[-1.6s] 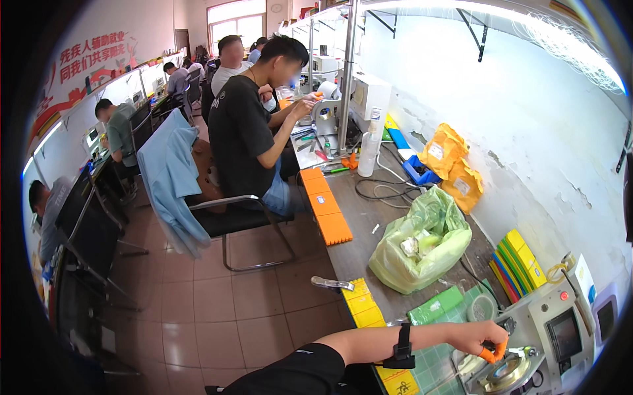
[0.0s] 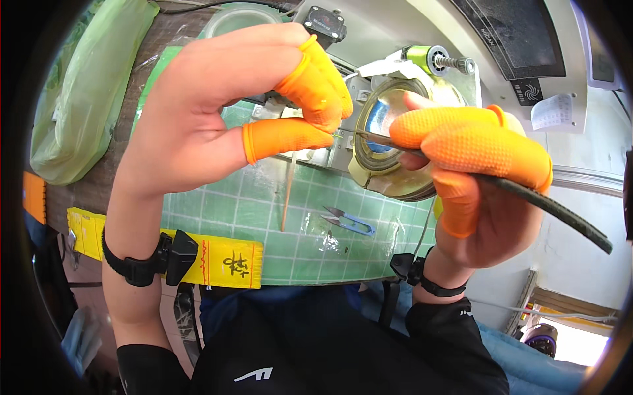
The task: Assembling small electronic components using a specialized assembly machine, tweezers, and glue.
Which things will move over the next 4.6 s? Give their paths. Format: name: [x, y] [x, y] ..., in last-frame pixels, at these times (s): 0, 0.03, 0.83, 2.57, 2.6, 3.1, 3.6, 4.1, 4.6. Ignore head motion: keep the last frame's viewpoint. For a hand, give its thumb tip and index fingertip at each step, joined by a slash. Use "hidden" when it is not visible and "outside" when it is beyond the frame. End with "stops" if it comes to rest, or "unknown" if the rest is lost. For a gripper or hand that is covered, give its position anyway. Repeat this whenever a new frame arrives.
black tweezers: [480, 176] [480, 175] [469, 186] [347, 246] stops
left hand: [314, 146]/[308, 121] [313, 145]/[307, 119] [313, 150]/[316, 113] [388, 139]/[386, 126] [388, 133]/[387, 119] unknown
right hand: [432, 190]/[456, 124] [430, 193]/[454, 122] [391, 178]/[423, 120] [466, 188]/[472, 181] [464, 192]/[468, 185] [462, 224]/[469, 216] [375, 384]/[349, 368] [308, 350]/[291, 325] [298, 322]/[277, 320]

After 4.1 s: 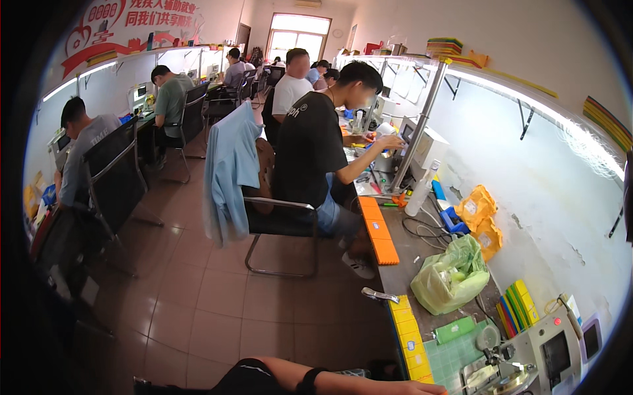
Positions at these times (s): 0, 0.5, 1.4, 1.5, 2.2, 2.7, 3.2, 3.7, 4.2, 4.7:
thin copper wire: hidden hidden hidden hidden hidden hidden hidden outside [427, 393] [415, 389]
left hand: outside outside outside outside outside outside outside outside/[435, 394] outside/[429, 376] [402, 393]/[412, 381]
right hand: outside outside outside outside/[441, 394] outside outside outside outside outside/[436, 390] outside/[422, 384]

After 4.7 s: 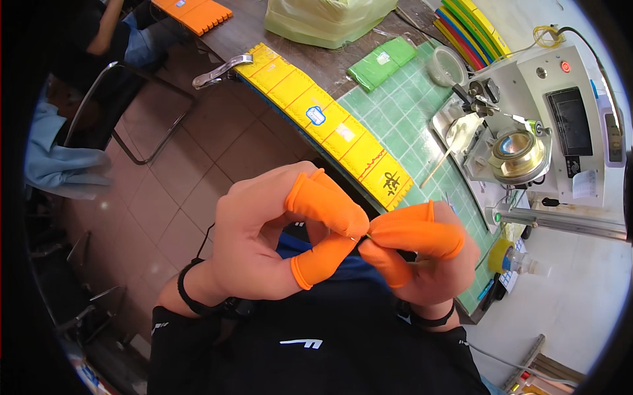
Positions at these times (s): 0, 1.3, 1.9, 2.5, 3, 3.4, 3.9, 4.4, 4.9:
thin copper wire: [364, 236] hidden hidden hidden hidden hidden [274, 160] hidden hidden
left hand: [342, 253]/[346, 223] [360, 211]/[359, 199] [351, 208]/[351, 199] [344, 211]/[344, 200] [346, 215]/[350, 202] [347, 218]/[355, 204] [184, 124]/[175, 109] [57, 286]/[57, 288] unknown
right hand: [356, 249]/[374, 225] [384, 194]/[378, 191] [373, 201]/[370, 192] [360, 206]/[357, 203] [364, 212]/[362, 220] [365, 209]/[366, 222] [379, 217]/[365, 221] [420, 195]/[421, 189] [364, 195]/[377, 147]

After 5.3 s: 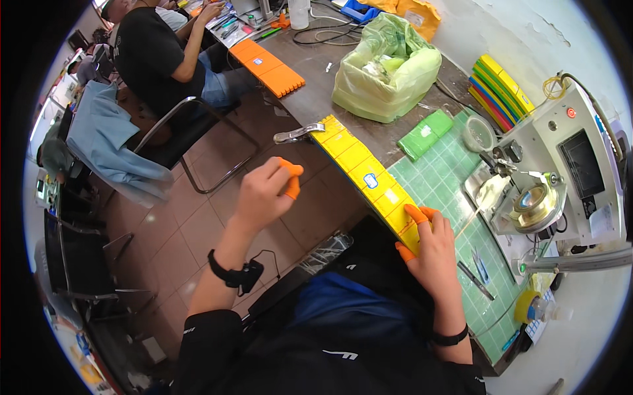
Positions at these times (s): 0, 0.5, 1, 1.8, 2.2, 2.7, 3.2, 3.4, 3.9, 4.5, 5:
left hand: [290, 179]/[295, 169] [304, 142]/[304, 133] [306, 145]/[308, 136] [307, 141]/[308, 129] [307, 140]/[309, 130] [306, 144]/[308, 131] [308, 142]/[309, 131] [307, 139]/[302, 130] [306, 143]/[307, 132] [312, 148]/[314, 135] [322, 151]/[323, 142]

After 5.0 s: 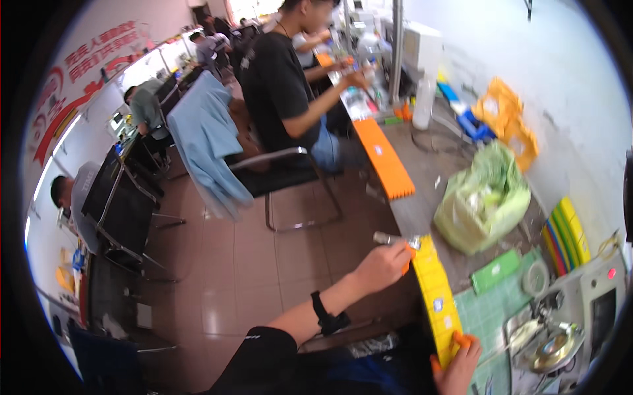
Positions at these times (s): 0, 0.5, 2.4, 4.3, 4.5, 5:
left hand: [405, 262]/[409, 256] [404, 255]/[407, 249] [199, 41]/[187, 7] outside/[518, 394] outside/[507, 392] outside/[499, 377]
right hand: [436, 360]/[460, 336] [434, 353]/[458, 330] [438, 356]/[464, 320] outside/[520, 376] [491, 393]/[513, 368] outside/[472, 394]

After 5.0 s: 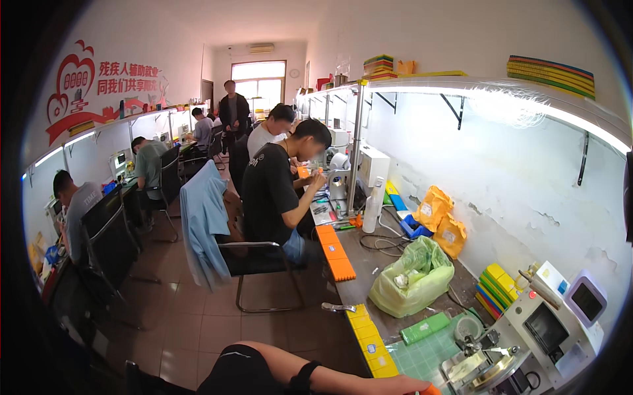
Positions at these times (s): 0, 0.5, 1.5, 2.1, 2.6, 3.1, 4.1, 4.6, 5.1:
left hand: outside outside outside outside outside outside [456, 331]/[459, 327] [469, 330]/[472, 327] [471, 327]/[477, 323]

